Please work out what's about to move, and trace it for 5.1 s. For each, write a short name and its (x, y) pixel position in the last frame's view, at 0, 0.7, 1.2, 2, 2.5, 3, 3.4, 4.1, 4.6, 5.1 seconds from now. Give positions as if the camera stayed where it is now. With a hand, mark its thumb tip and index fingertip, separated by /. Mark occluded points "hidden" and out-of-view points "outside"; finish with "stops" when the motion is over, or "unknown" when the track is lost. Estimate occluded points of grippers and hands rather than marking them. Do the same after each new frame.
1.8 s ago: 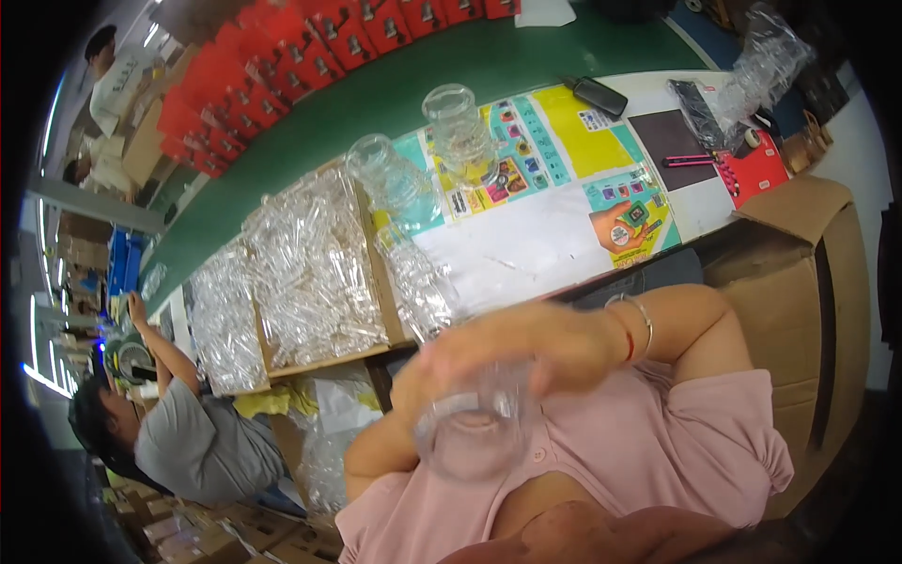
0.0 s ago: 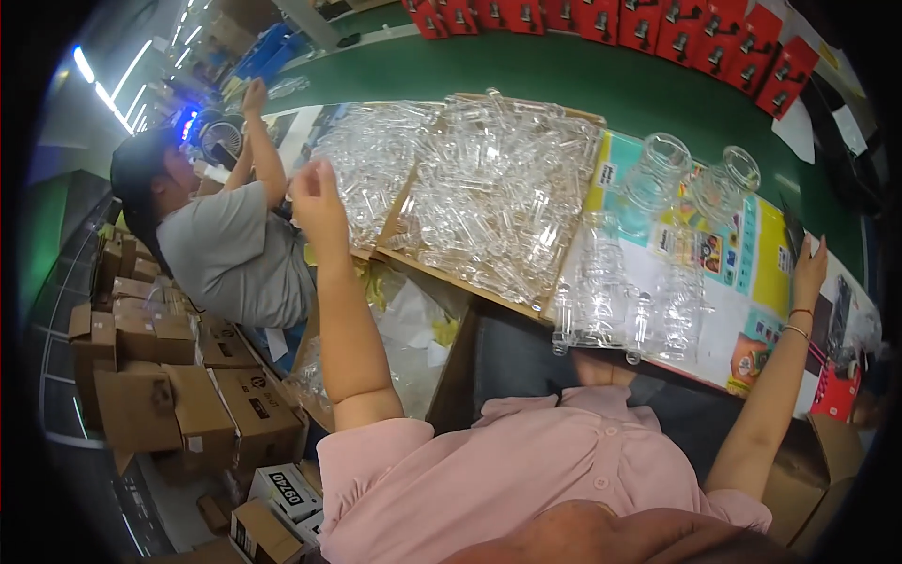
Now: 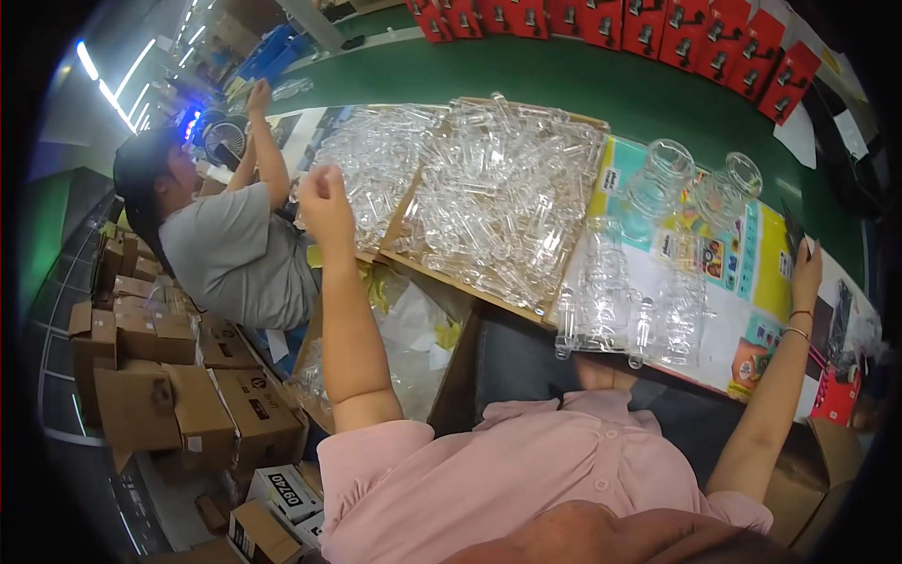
black glue bottle: (806, 250) (794, 244) (814, 260) (826, 365) (823, 418) (799, 425) (804, 415) (777, 437) (744, 471) (724, 479)
clear plastic handle: hidden hidden (388, 159) (679, 326) (700, 348) (697, 347) (697, 347) (681, 349) (675, 377) (680, 384)
left hand: (335, 170)/(331, 172) (432, 142)/(421, 151) (388, 155)/(376, 154) (651, 344)/(659, 309) (664, 372)/(678, 340) (659, 380)/(671, 346) (659, 376)/(674, 347) (651, 370)/(676, 350) (651, 385)/(666, 343) (655, 392)/(661, 349)
right hand: (807, 239)/(819, 237) (787, 255)/(807, 251) (807, 256)/(812, 262) (809, 379)/(818, 327) (803, 418)/(799, 360) (771, 443)/(786, 378) (782, 416)/(786, 370) (736, 444)/(774, 407) (702, 501)/(750, 467) (702, 477)/(724, 474)

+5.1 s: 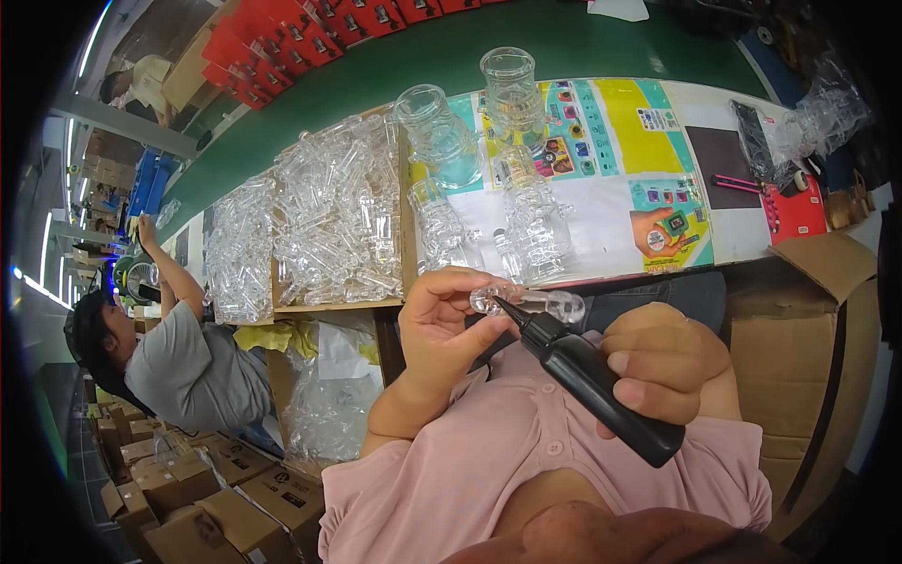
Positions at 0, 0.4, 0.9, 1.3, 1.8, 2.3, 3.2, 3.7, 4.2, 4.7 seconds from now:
black glue bottle: (606, 391) (591, 398) (648, 180) (685, 155) (659, 123) (637, 107) stops
clear plastic vase-shaped body: (534, 219) (534, 219) (534, 219) (534, 219) (534, 219) (534, 219) (534, 219) (560, 226) (518, 253) (516, 252)
clear plastic handle: (528, 302) (502, 274) (498, 273) (512, 232) (546, 219) (543, 250) (600, 223) (641, 251) (611, 276) (598, 278)
left hand: (505, 323)/(480, 280) (497, 307)/(475, 290) (494, 295)/(454, 261) (509, 228)/(496, 189) (515, 208)/(520, 188) (519, 233)/(527, 226) (561, 239)/(515, 200) (581, 304)/(511, 211) (535, 348)/(463, 233) (536, 347)/(470, 241)
right hand: (603, 391)/(613, 382) (589, 398)/(600, 396) (687, 162)/(662, 125) (705, 157)/(691, 146) (678, 129)/(670, 125) (631, 126)/(650, 109) (618, 189)/(598, 189) (674, 217)/(636, 203) (650, 256)/(604, 232) (617, 292)/(604, 248)

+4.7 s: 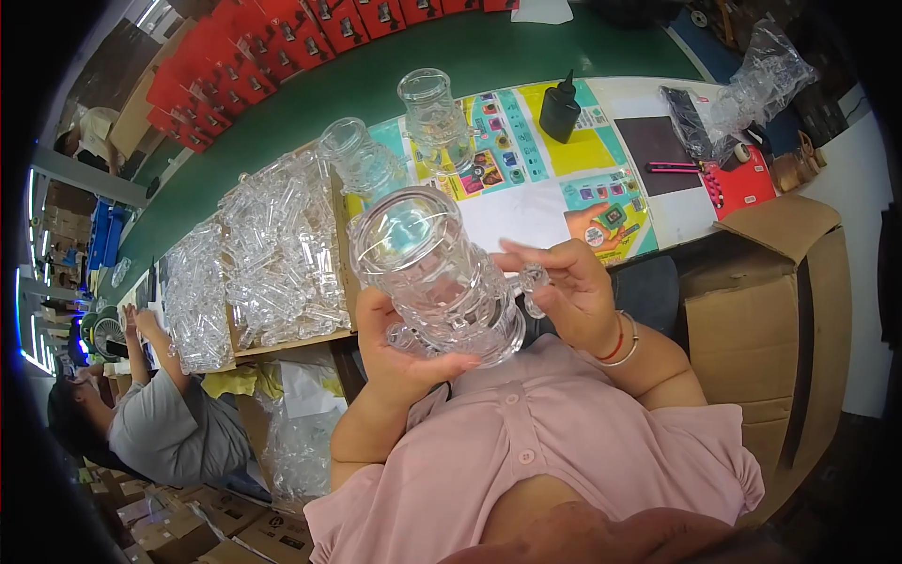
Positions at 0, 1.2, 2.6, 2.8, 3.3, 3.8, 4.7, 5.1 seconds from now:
black glue bottle: (560, 110) (560, 110) (560, 110) (560, 110) (560, 110) (560, 110) (587, 136) (660, 103)
clear plastic vase-shaped body: (437, 278) (384, 363) (266, 70) (298, 87) (271, 117) stops
clear plastic handle: (533, 286) (468, 375) (289, 68) (317, 96) (287, 114) stops
clear plastic handle: hidden hidden hidden hidden hidden hidden (415, 232) (452, 232)
left hand: (478, 364)/(399, 270) (427, 426)/(385, 324) (291, 77)/(266, 80) (317, 103)/(281, 96) (218, 221)/(201, 209) (202, 299)/(195, 291) (399, 262)/(382, 235) (443, 275)/(418, 245)
right hand: (550, 298)/(533, 257) (416, 267)/(380, 316) (791, 495)/(813, 440) (654, 287)/(675, 312) (669, 284)/(640, 299) (671, 131)/(657, 111) (581, 164)/(590, 120) (713, 150)/(678, 106)

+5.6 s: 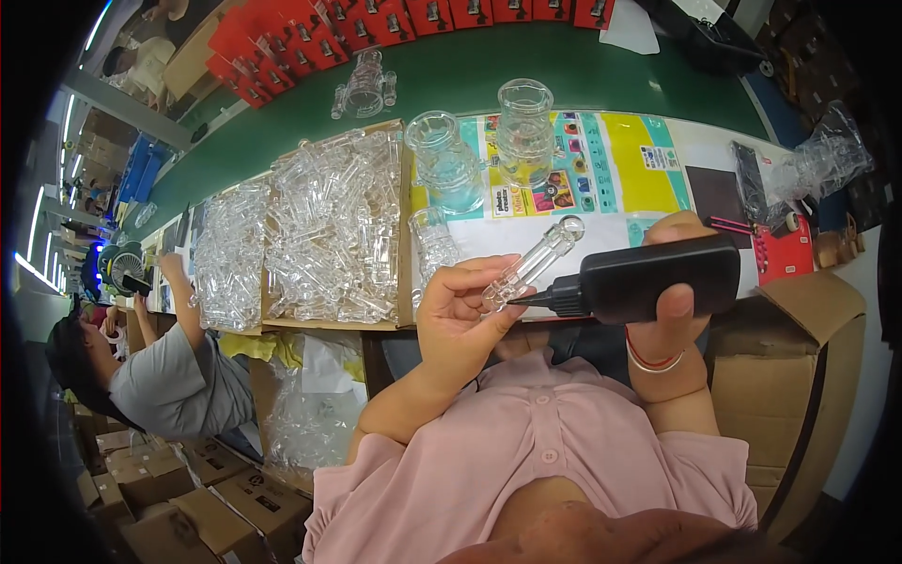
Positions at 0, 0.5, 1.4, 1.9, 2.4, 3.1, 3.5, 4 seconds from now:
black glue bottle: (653, 279) (640, 306) (635, 297) (619, 351) (622, 379) (590, 405) (582, 409) (684, 154)
clear plastic handle: (536, 262) (534, 269) (525, 270) (511, 274) (531, 320) (521, 303) (502, 282) (506, 285)
left hand: (518, 307)/(494, 276) (517, 319)/(491, 287) (508, 321)/(486, 293) (505, 318)/(487, 288) (504, 336)/(499, 287) (498, 330)/(481, 283) (496, 322)/(475, 290) (494, 299)/(472, 257)
right hand: (674, 300)/(658, 229) (636, 322)/(643, 260) (637, 303)/(637, 253) (595, 391)/(630, 313) (608, 429)/(648, 372) (584, 402)/(601, 402) (579, 405)/(594, 408) (712, 162)/(709, 145)

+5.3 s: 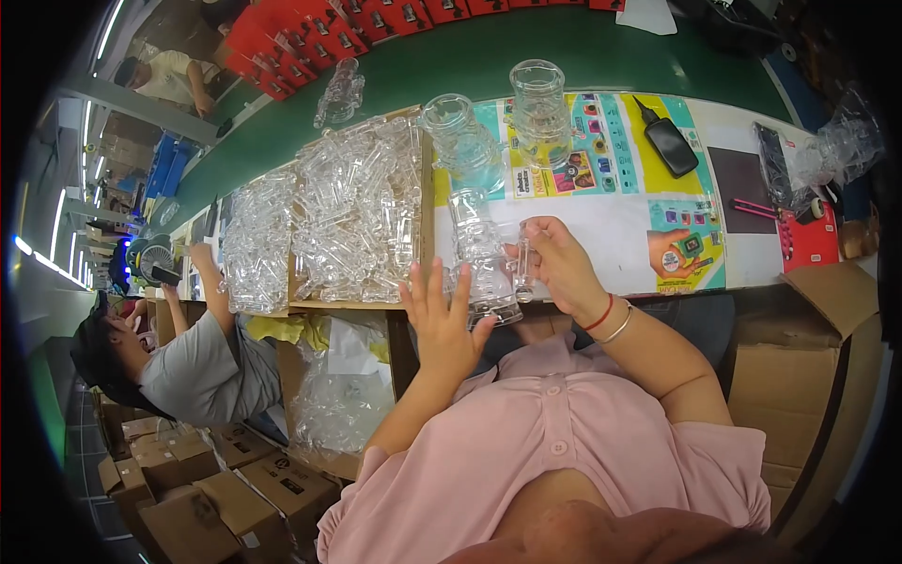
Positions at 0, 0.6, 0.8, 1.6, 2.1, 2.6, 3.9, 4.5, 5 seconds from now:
clear plastic vase-shaped body: (482, 254) (488, 287) (477, 292) (524, 378) (495, 448) (417, 255) (461, 52) (402, 56) (402, 56)
clear plastic handle: (524, 262) (599, 313) (601, 321) hidden hidden (456, 260) (485, 60) (420, 57) (420, 57)
left hand: (496, 312)/(465, 270) (499, 377)/(453, 269) (497, 387)/(444, 278) (501, 398)/(493, 334) (489, 424)/(500, 392) (466, 329)/(439, 256) (450, 55)/(441, 56) (355, 193)/(341, 175) (296, 224)/(281, 224)
right hand: (538, 228)/(529, 229) (620, 259)/(582, 241) (608, 302)/(583, 263) (587, 342)/(502, 290) (549, 442)/(481, 420) (518, 204)/(485, 216) (672, 316)/(671, 314) (632, 303)/(630, 308) (630, 263)/(622, 253)

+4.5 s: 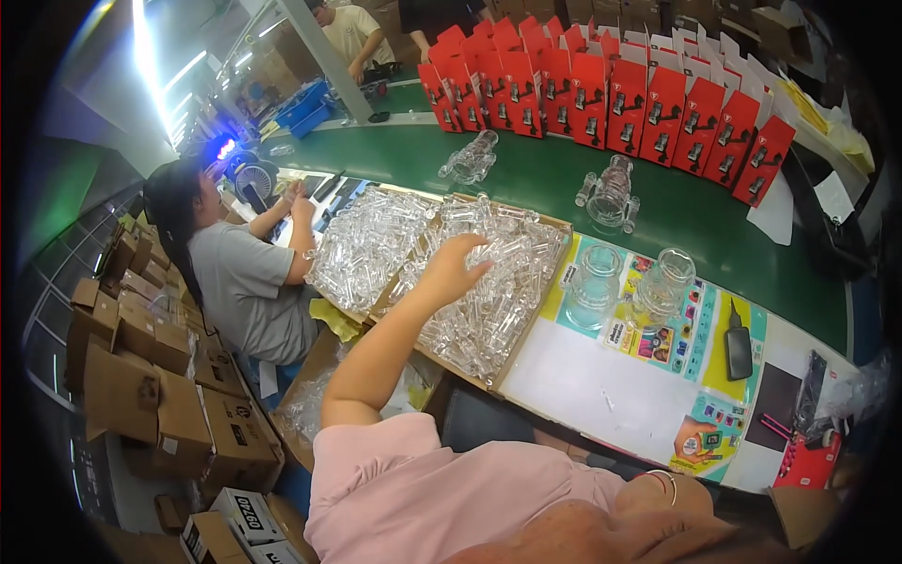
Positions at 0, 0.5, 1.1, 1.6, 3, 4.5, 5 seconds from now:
black glue bottle: (737, 348) (737, 348) (737, 348) (737, 348) (779, 386) (689, 464) (680, 462)
clear plastic handle: hidden (405, 250) (434, 233) (453, 251) (341, 253) (627, 406) (622, 403)
left hand: (483, 266)/(479, 244) (413, 255)/(400, 245) (440, 238)/(426, 231) (461, 258)/(455, 244) (361, 246)/(351, 248) (593, 428)/(607, 398) (589, 434)/(593, 396)
right hand: (655, 464)/(653, 467) (664, 435)/(664, 426) (685, 410)/(685, 400) (730, 383)/(743, 369) (772, 399)/(786, 385) (691, 482)/(720, 439) (683, 472)/(711, 438)

